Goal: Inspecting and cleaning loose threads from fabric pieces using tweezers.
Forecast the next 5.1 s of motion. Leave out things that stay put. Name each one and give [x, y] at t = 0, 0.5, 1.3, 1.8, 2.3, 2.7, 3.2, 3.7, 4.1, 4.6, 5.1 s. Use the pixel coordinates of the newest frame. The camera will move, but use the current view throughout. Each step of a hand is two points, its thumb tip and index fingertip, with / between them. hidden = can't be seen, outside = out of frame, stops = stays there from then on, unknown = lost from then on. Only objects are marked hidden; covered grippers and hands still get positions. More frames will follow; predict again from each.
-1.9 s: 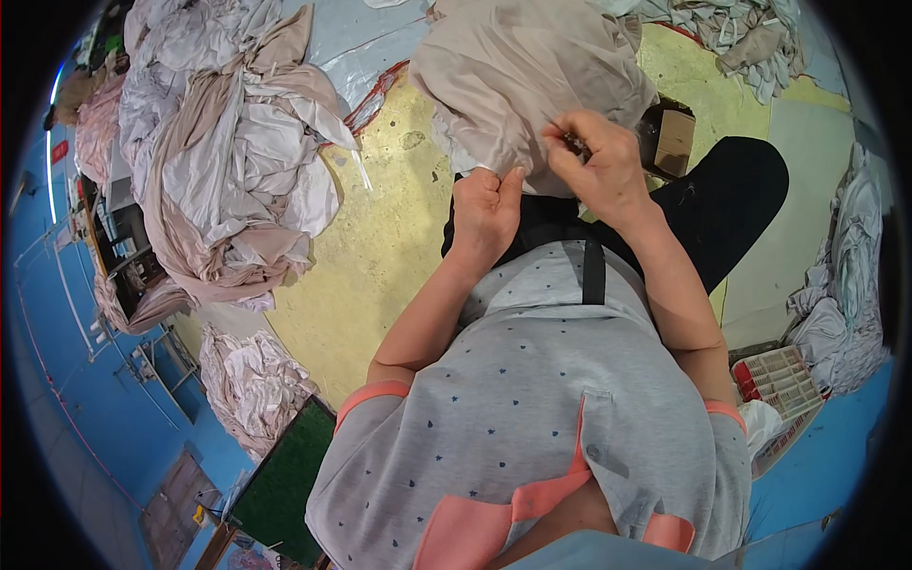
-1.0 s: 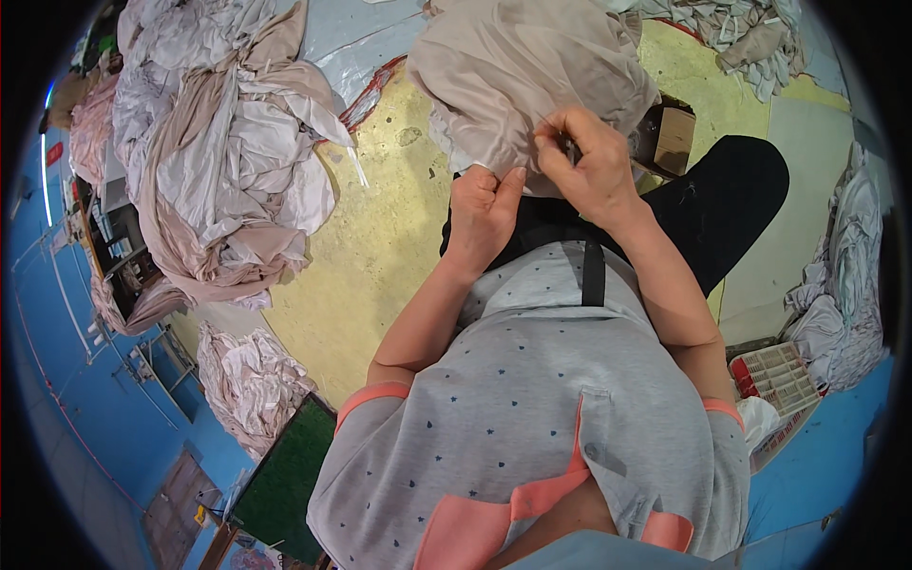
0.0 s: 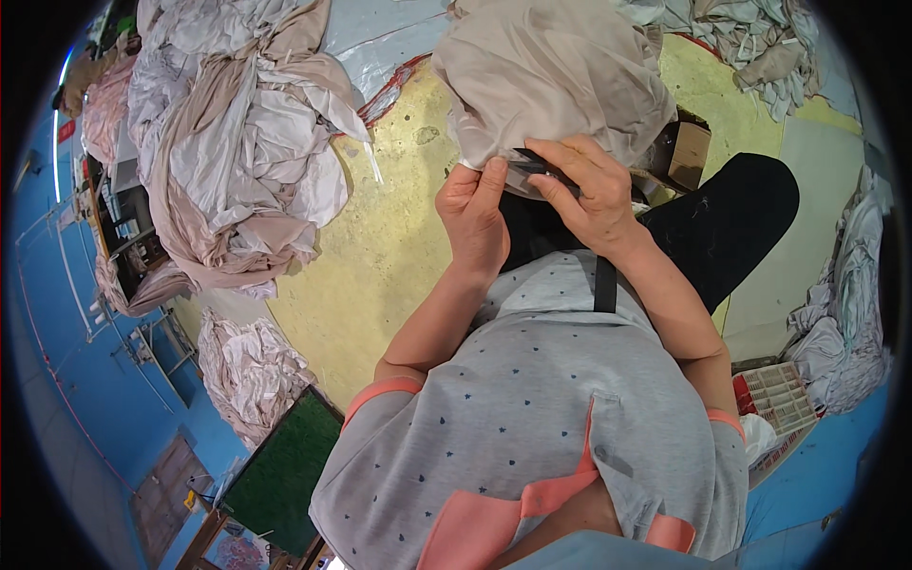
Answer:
beige fabric piece with white lining: [547, 78] [549, 78] [549, 79] [550, 80] [552, 80] [553, 81] [582, 77] [595, 77] [578, 73] [615, 82] [603, 90]
small black tweezer-style snips: [542, 165] [541, 165] [576, 152] [554, 172] [558, 170] [555, 172] [533, 154] [500, 103] [482, 134] [504, 108] [624, 195]
left hand: [497, 162]/[500, 150] [509, 165]/[518, 158] [512, 168]/[521, 160] [513, 166]/[520, 162] [514, 163]/[522, 167] [514, 162]/[517, 171] [496, 170]/[498, 185] [462, 125]/[467, 119] [402, 87]/[410, 73] [431, 65]/[451, 58] [476, 97]/[484, 81]
right hand: [542, 179]/[537, 144] [546, 174]/[538, 143] [565, 160]/[560, 133] [558, 180]/[551, 151] [557, 179]/[551, 150] [555, 178]/[550, 151] [534, 174]/[535, 144] [496, 129]/[512, 120] [480, 145]/[499, 122] [521, 113]/[532, 101] [637, 185]/[637, 172]

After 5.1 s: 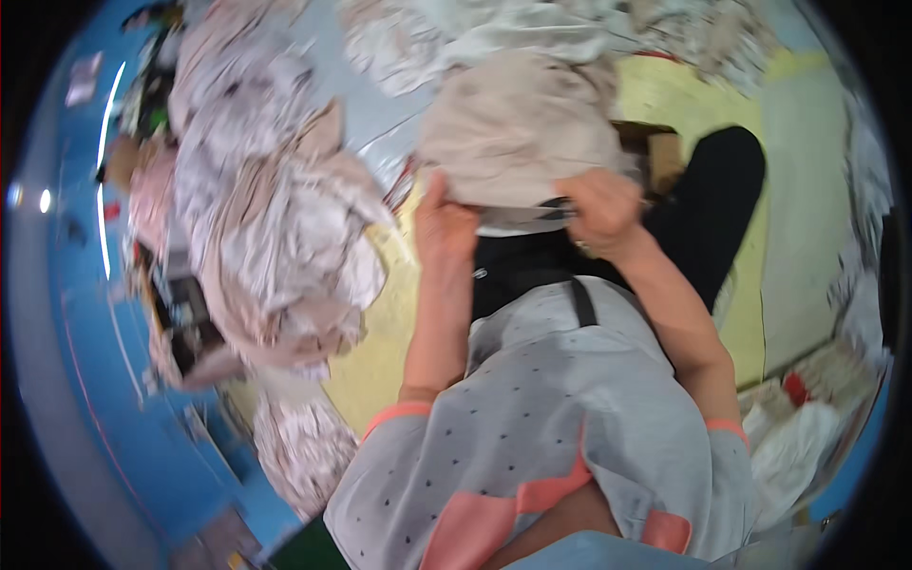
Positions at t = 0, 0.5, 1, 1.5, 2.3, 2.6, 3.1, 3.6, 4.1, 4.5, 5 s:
beige fabric piece with white lining: [522, 131] [491, 137] [499, 132] [494, 126] [494, 132] [496, 135] [496, 134] [503, 133] [493, 136] [488, 132] [487, 131]
small black tweezer-style snips: [561, 208] [626, 191] [619, 174] [614, 181] [603, 188] [592, 194] [541, 219] [568, 189] [565, 191] [507, 214] [509, 215]
left hand: [434, 172]/[442, 158] [393, 183]/[404, 170] [447, 218]/[443, 213] [504, 188]/[495, 178] [487, 195]/[482, 198] [512, 251]/[508, 257] [485, 212]/[473, 191] [502, 216]/[500, 218] [487, 219]/[484, 219] [449, 203]/[455, 211] [453, 192]/[453, 199]
right hand: [573, 196]/[562, 184] [641, 186]/[623, 165] [629, 178]/[618, 163] [622, 184]/[618, 173] [608, 188]/[603, 175] [596, 197]/[590, 183] [548, 220]/[535, 199] [550, 191]/[556, 175] [558, 178]/[561, 169] [516, 221]/[506, 204] [510, 219]/[505, 207]

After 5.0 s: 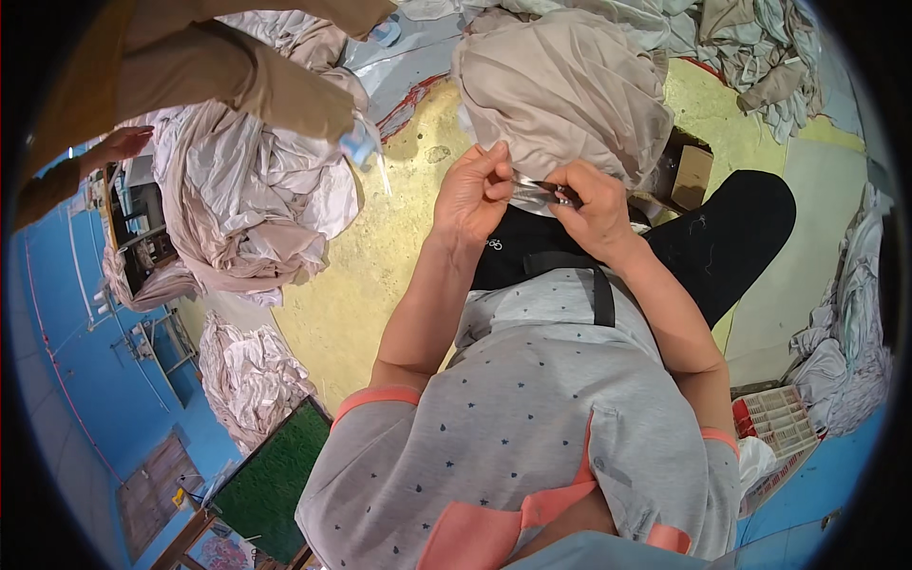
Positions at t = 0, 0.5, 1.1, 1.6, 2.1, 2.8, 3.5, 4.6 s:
small black tweezer-style snips: [557, 192] [545, 144] [537, 161] [570, 160] [578, 170] [593, 189] [581, 181] [586, 199]
left hand: [498, 143]/[493, 151] [510, 155]/[515, 147] [520, 162]/[524, 155] [520, 161]/[524, 155] [534, 166]/[540, 164] [539, 163]/[545, 166] [539, 163]/[546, 170] [542, 175]/[546, 171]
right hand: [556, 196]/[557, 182] [533, 153]/[530, 137] [541, 168]/[544, 151] [564, 169]/[570, 147] [560, 179]/[562, 151] [583, 196]/[589, 181] [581, 194]/[588, 169] [564, 212]/[582, 169]

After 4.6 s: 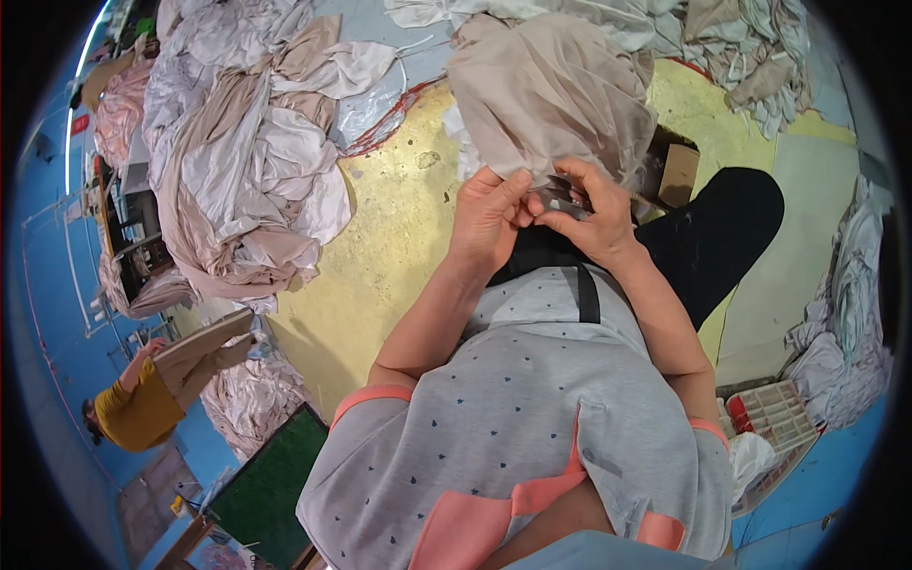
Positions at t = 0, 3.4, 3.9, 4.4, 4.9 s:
beige fabric piece with white lining: [551, 100] [657, 95] [586, 121] [607, 125] [615, 132]
small black tweezer-style snips: [567, 198] hidden [831, 237] [825, 234] [822, 255]
left hand: [522, 175]/[527, 172] [355, 213]/[348, 191] [427, 187]/[423, 175] [410, 178]/[406, 181] [405, 202]/[408, 195]

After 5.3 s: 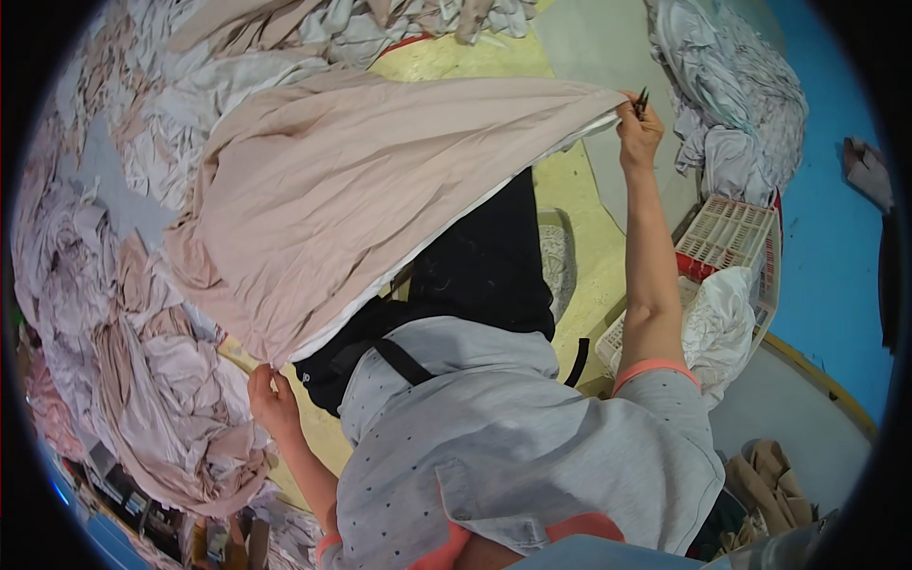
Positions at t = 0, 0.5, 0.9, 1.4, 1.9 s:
beige fabric piece with white lining: [356, 192] [360, 166] [334, 167] [329, 180] [320, 181]
small black tweezer-style snips: [641, 104] [627, 99] [554, 84] [577, 82] [596, 87]
left hand: [272, 376]/[268, 369] [291, 294]/[290, 287] [206, 296]/[214, 298] [259, 313]/[255, 312] [338, 288]/[324, 253]
right hand: [620, 101]/[617, 95] [609, 97]/[605, 100] [530, 94]/[538, 106] [555, 81]/[566, 88] [576, 84]/[588, 89]

